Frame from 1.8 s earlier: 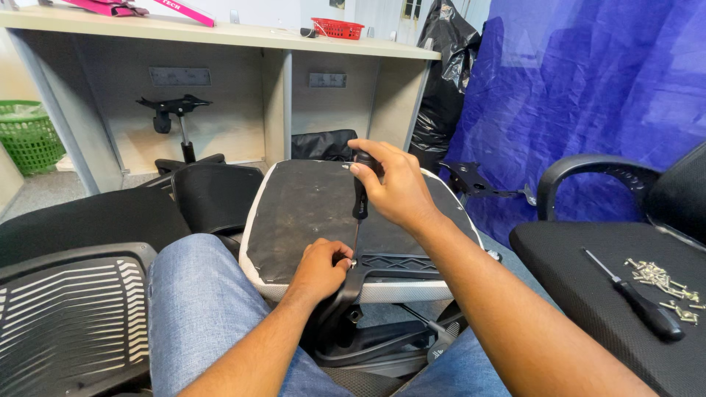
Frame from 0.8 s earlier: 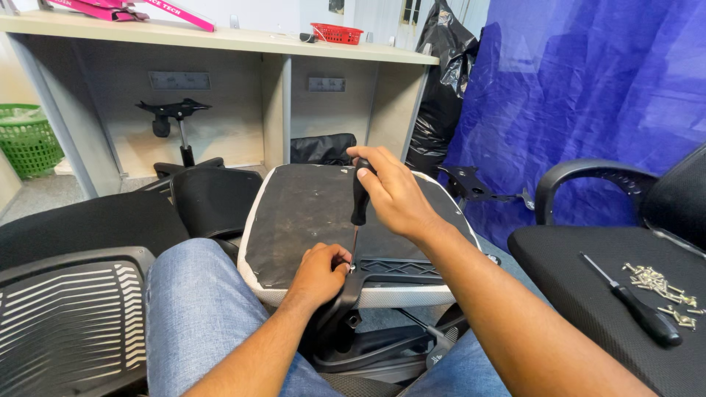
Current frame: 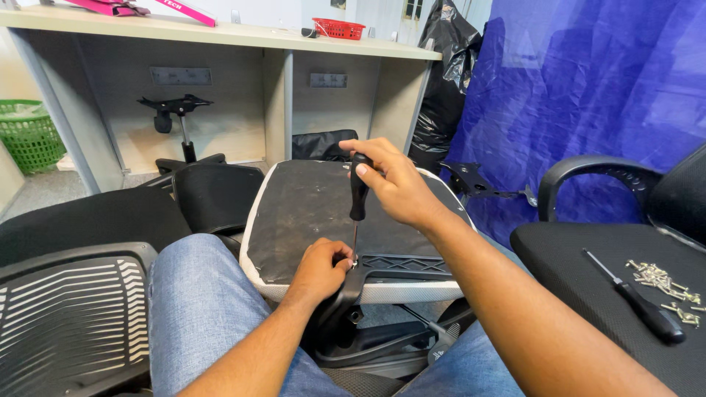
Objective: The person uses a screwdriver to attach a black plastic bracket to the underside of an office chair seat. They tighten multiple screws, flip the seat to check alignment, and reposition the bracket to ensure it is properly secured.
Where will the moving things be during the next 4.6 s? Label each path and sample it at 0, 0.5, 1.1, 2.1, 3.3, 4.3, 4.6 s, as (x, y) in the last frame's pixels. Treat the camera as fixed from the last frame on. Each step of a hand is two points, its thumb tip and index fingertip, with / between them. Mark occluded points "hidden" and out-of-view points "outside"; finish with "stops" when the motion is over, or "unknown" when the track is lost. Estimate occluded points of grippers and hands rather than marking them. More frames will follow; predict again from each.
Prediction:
right hand: (357, 169)/(341, 146) (369, 168)/(358, 148) (375, 173)/(361, 150) (362, 180)/(347, 160) (358, 172)/(355, 151) (359, 177)/(349, 144) (352, 185)/(358, 160)

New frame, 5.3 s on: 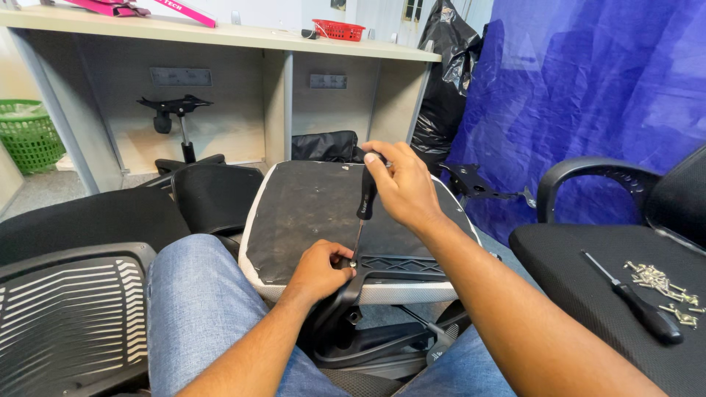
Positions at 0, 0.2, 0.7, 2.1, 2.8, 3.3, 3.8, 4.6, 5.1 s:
left hand: (353, 273)/(351, 256) (353, 273)/(350, 256) (353, 273)/(350, 256) (353, 272)/(349, 256) (353, 273)/(350, 255) (356, 276)/(354, 254) (364, 290)/(358, 255) (351, 259)/(358, 254) (352, 258)/(360, 254)
right hand: (368, 164)/(367, 150) (370, 161)/(364, 141) (365, 167)/(360, 141) (348, 178)/(351, 159) (354, 172)/(350, 161) (362, 167)/(355, 151) (355, 170)/(362, 154) (351, 189)/(347, 152) (349, 191)/(342, 157)

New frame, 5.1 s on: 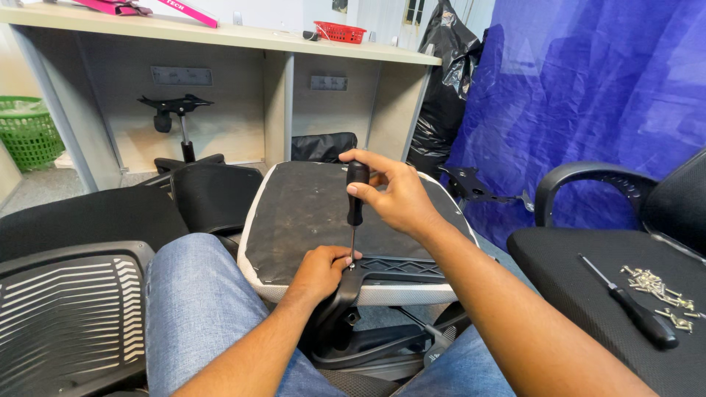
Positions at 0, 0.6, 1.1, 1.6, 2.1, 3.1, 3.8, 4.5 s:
black-handled screwdriver: (355, 212) (357, 208) (361, 207) (362, 211) (364, 212) (359, 207) (364, 205) (370, 209)
left hand: (351, 259)/(359, 255) (347, 260)/(356, 253) (339, 261)/(354, 250) (341, 261)/(351, 249) (341, 262)/(345, 251) stops
right hand: (350, 192)/(344, 158) (357, 181)/(351, 144) (359, 172)/(356, 147) (357, 175)/(356, 159) (357, 172)/(360, 159) (363, 172)/(354, 146) (367, 165)/(366, 144) (374, 163)/(374, 149)

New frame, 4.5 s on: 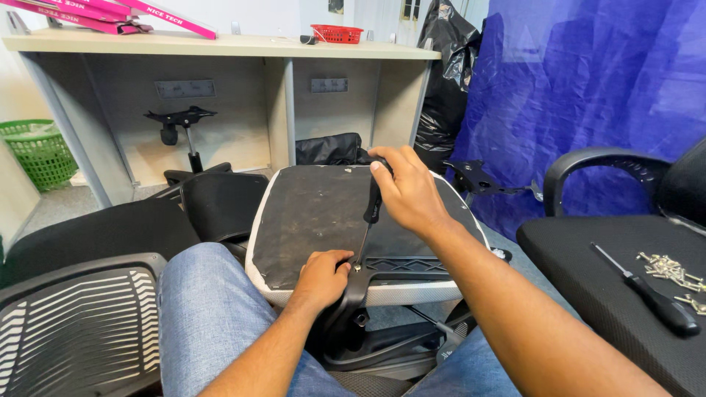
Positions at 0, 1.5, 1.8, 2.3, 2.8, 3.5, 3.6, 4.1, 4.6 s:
left hand: (347, 264)/(349, 252) (347, 265)/(356, 259) (353, 262)/(356, 259) (352, 259)/(354, 259) (350, 260)/(357, 255) (346, 262)/(355, 256) (345, 263)/(356, 256) (356, 269)/(358, 258) (376, 313)/(349, 238)
right hand: (372, 165)/(372, 151) (365, 188)/(347, 170) (364, 188)/(349, 171) (365, 184)/(350, 168) (357, 185)/(350, 167) (374, 175)/(363, 150) (372, 176)/(361, 154) (360, 181)/(372, 162) (367, 185)/(362, 154)

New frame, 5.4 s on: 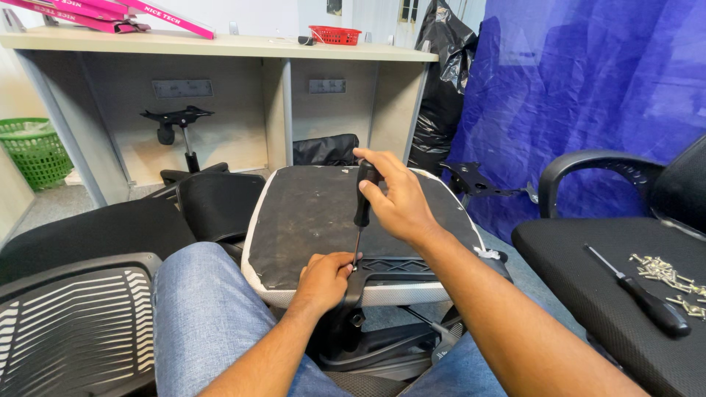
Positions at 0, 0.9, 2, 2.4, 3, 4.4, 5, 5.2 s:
right hand: (359, 184)/(355, 151) (367, 178)/(360, 147) (352, 185)/(360, 160) (363, 193)/(361, 155) (347, 193)/(351, 159) (365, 194)/(355, 160) (365, 195)/(346, 166) (369, 194)/(354, 164)

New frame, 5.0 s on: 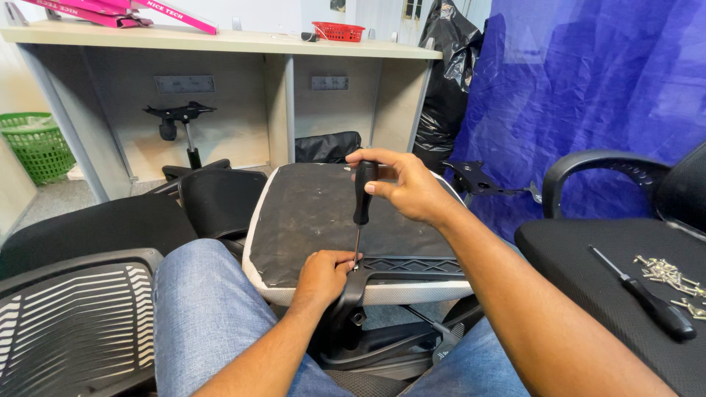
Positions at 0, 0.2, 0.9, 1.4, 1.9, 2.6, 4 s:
right hand: (369, 191)/(350, 162) (373, 190)/(358, 160) (362, 191)/(364, 163) (358, 191)/(365, 165) (356, 194)/(359, 163) (369, 193)/(358, 176) (352, 190)/(356, 163)

